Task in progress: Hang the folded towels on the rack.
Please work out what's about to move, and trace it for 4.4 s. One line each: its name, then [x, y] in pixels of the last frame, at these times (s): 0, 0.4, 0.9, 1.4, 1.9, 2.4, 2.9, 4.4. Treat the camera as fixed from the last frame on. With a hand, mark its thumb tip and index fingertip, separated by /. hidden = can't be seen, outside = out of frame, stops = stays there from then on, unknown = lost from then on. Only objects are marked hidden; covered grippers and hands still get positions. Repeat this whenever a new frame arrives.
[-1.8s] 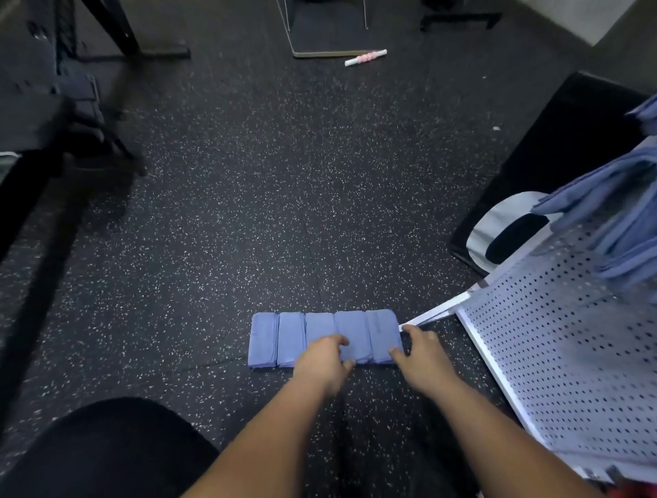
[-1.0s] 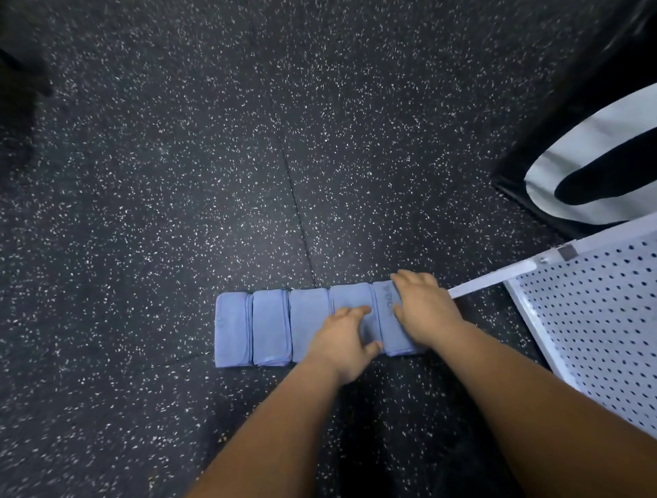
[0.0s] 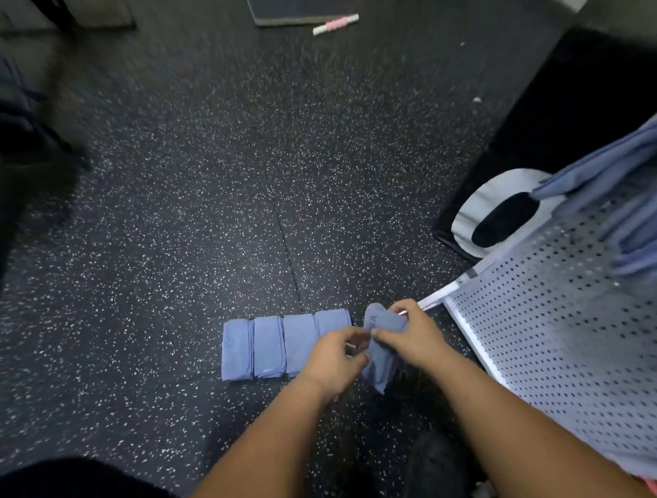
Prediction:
folded blue towel: [381, 346] [396, 345] [468, 394] outside outside outside outside hidden
left hand: [366, 356]/[370, 337] [399, 360]/[394, 342] [482, 392]/[460, 405] outside outside outside outside [300, 394]/[296, 369]
right hand: [374, 333]/[389, 314] [410, 351]/[413, 321] [497, 412]/[505, 373] outside unknown

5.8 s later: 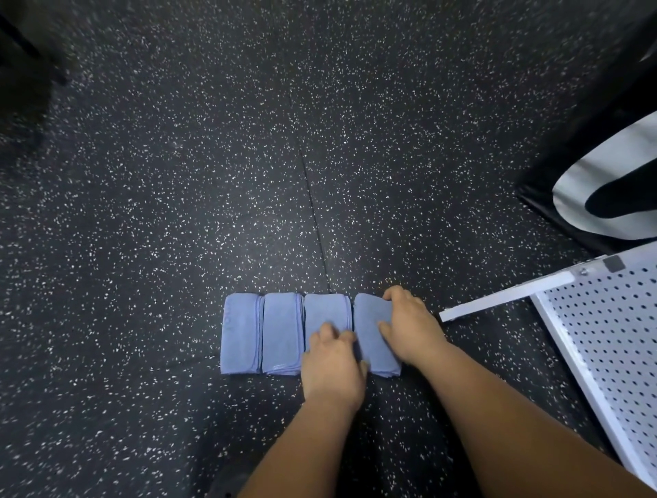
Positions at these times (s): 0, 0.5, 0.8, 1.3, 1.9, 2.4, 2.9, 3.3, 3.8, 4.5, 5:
folded blue towel: [375, 333] [392, 326] [420, 301] [584, 371] outside outside outside outside stops
left hand: [368, 356]/[354, 338] [379, 362]/[383, 338] [436, 350]/[419, 322] [632, 414]/[617, 420] outside outside outside outside [473, 377]/[463, 331] [252, 418]/[251, 362] [264, 365]/[259, 327]
right hand: [382, 320]/[386, 298] [395, 325]/[414, 306] [412, 318]/[438, 280] outside outside outside outside outside outside [355, 374]/[378, 316] [335, 346]/[351, 305]

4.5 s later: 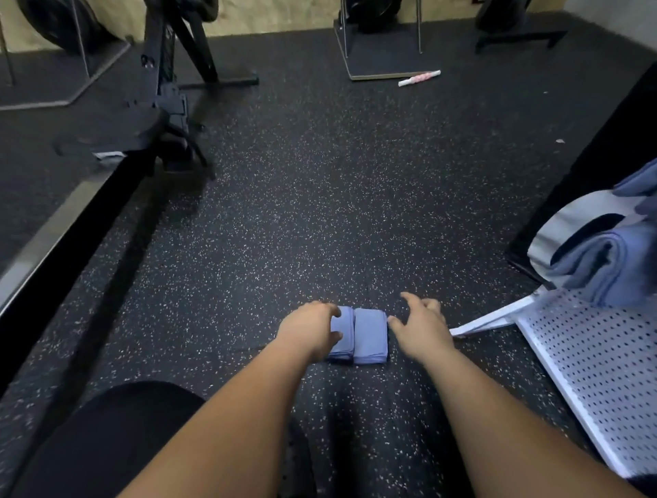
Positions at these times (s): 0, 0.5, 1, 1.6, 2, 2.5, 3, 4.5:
folded blue towel: [371, 336] [371, 336] [369, 340] [372, 350] [382, 318] [424, 298] [515, 327] outside
left hand: [339, 330]/[338, 308] [335, 331]/[331, 312] [354, 342]/[348, 321] [357, 345]/[352, 325] [373, 331]/[370, 311] [427, 301]/[418, 292] [513, 318]/[508, 320] [644, 289]/[652, 286]
right hand: [392, 314]/[404, 291] [378, 328]/[388, 307] [375, 323]/[376, 304] [379, 334]/[385, 323] [379, 310]/[392, 296] [426, 304]/[434, 281] [521, 326]/[528, 293] outside

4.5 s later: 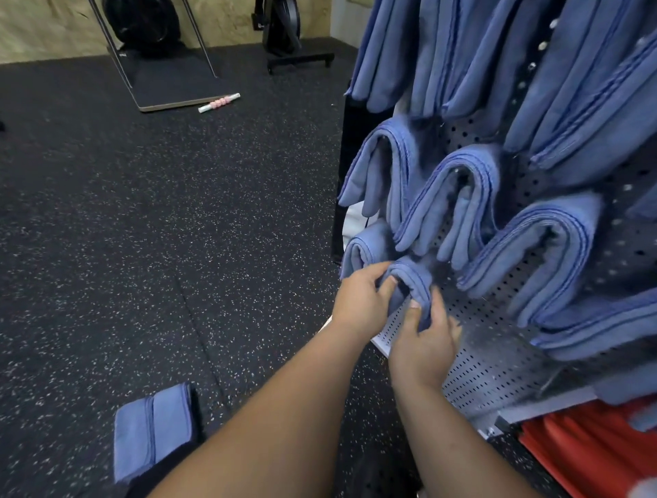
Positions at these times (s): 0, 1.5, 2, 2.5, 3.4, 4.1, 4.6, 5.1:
folded blue towel: [172, 420] [172, 420] [172, 420] [172, 420] [188, 439] [193, 386] [245, 390] [333, 381]
left hand: [392, 278]/[399, 272] [132, 436]/[115, 404] [91, 450]/[78, 422] [144, 422]/[132, 407] [158, 445]/[154, 423] [181, 392]/[173, 379] [215, 389]/[221, 380] [309, 388]/[314, 369]
right hand: [419, 303]/[437, 284] [205, 395]/[243, 346] [160, 427]/[185, 377] [171, 415]/[184, 377] [184, 423]/[193, 403] [177, 385]/[187, 358] [240, 390]/[242, 358] [356, 390]/[353, 380]

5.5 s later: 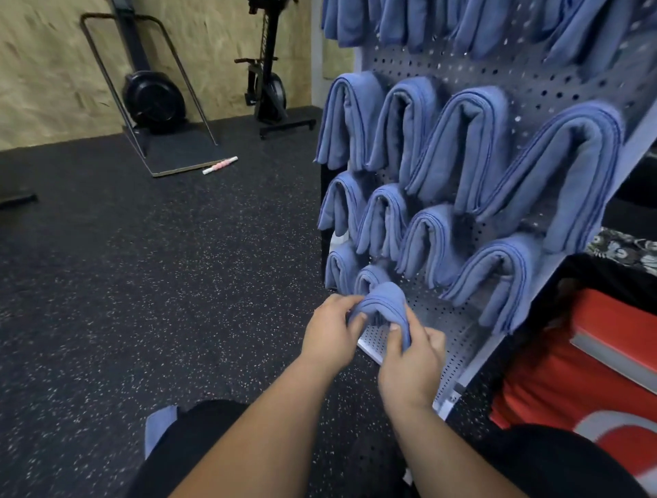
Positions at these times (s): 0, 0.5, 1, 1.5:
folded blue towel: [383, 310] [402, 304] [415, 305] [411, 306]
left hand: [364, 312]/[365, 296] [387, 300]/[387, 290] [399, 305]/[398, 305] [382, 338]/[384, 327]
right hand: [399, 323]/[407, 302] [413, 311]/[426, 298] [422, 311]/[436, 312] [404, 333]/[421, 325]

